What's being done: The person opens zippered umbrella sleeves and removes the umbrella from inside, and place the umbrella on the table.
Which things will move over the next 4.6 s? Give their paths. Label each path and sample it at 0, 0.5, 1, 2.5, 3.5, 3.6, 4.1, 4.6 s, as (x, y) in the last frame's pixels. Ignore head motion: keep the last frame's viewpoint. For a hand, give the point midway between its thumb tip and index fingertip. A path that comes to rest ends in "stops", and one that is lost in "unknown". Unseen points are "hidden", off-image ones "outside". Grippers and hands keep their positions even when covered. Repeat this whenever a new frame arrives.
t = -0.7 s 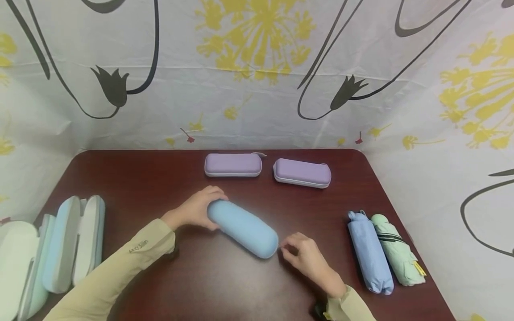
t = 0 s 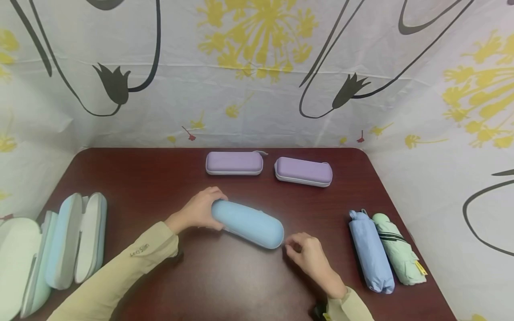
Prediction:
right hand: (291, 246) (292, 246) (292, 246) (293, 240) (290, 239) (289, 238) (266, 240) (255, 242)

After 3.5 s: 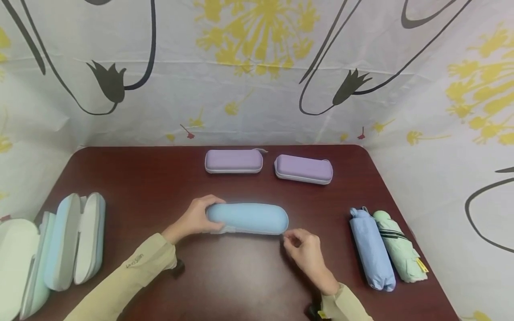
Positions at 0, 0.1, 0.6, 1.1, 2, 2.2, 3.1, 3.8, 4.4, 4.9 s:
light blue zippered umbrella case: (247, 218) (247, 218) (255, 218) (255, 219) (253, 226) (251, 230) (240, 232) stops
left hand: (229, 215) (229, 215) (236, 220) (236, 221) (232, 211) (234, 205) (236, 203) (238, 230) stops
right hand: (290, 238) (290, 237) (266, 239) (255, 241) (281, 233) (277, 244) (260, 235) (250, 231) (254, 224) (251, 226)

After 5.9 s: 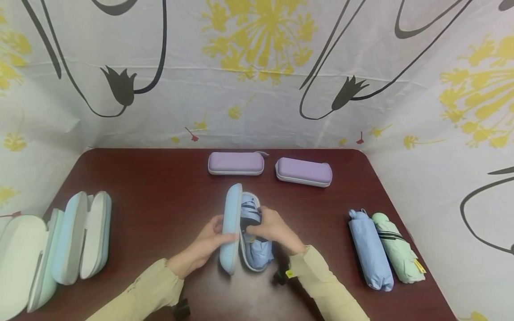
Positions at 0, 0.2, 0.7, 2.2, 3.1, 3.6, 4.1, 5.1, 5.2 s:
light blue zippered umbrella case: (239, 230) (238, 230) (233, 230) (136, 210) (128, 207) stops
blue folded umbrella with black stripes: (255, 232) (257, 232) (269, 224) (347, 244) stops
left hand: (238, 226) (237, 225) (227, 226) (139, 209) (149, 190) (205, 171) (212, 158) (214, 164) (213, 166)
right hand: (257, 220) (259, 220) (275, 212) (353, 233) (338, 221) (284, 183) (266, 167) (258, 167) (258, 169)

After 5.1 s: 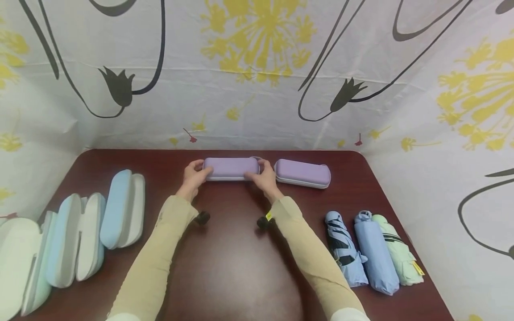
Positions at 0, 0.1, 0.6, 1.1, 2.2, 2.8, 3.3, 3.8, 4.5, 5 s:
purple zippered umbrella case: (232, 169) (231, 171) (230, 184) (231, 202) (231, 219) stops
left hand: (212, 165) (211, 167) (209, 180) (209, 199) (214, 219) (214, 222) (214, 220) (214, 220) (219, 221) (220, 222)
right hand: (257, 168) (256, 170) (257, 184) (260, 203) (266, 208) (262, 206) (262, 208) (263, 211) (263, 207) (272, 209)

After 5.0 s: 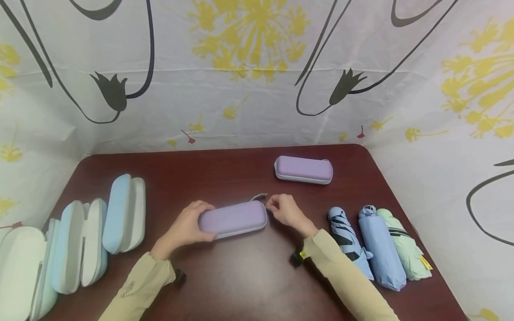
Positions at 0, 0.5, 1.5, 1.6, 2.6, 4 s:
left hand: (221, 223) (221, 223) (224, 228) (225, 228) (233, 200) (226, 203)
right hand: (273, 207) (275, 215) (257, 224) (255, 225) (256, 229) (266, 233)

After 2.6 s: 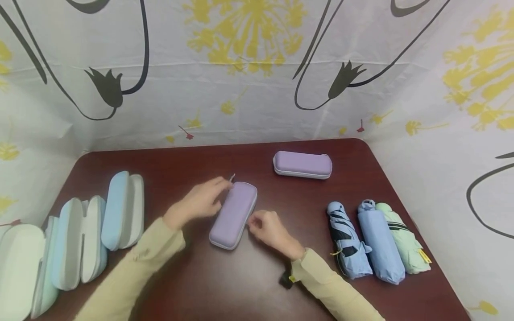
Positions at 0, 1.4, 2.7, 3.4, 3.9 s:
left hand: (231, 196) (224, 199) (219, 208) (212, 215) (212, 216)
right hand: (255, 225) (265, 228) (270, 229) (266, 223) (259, 224)

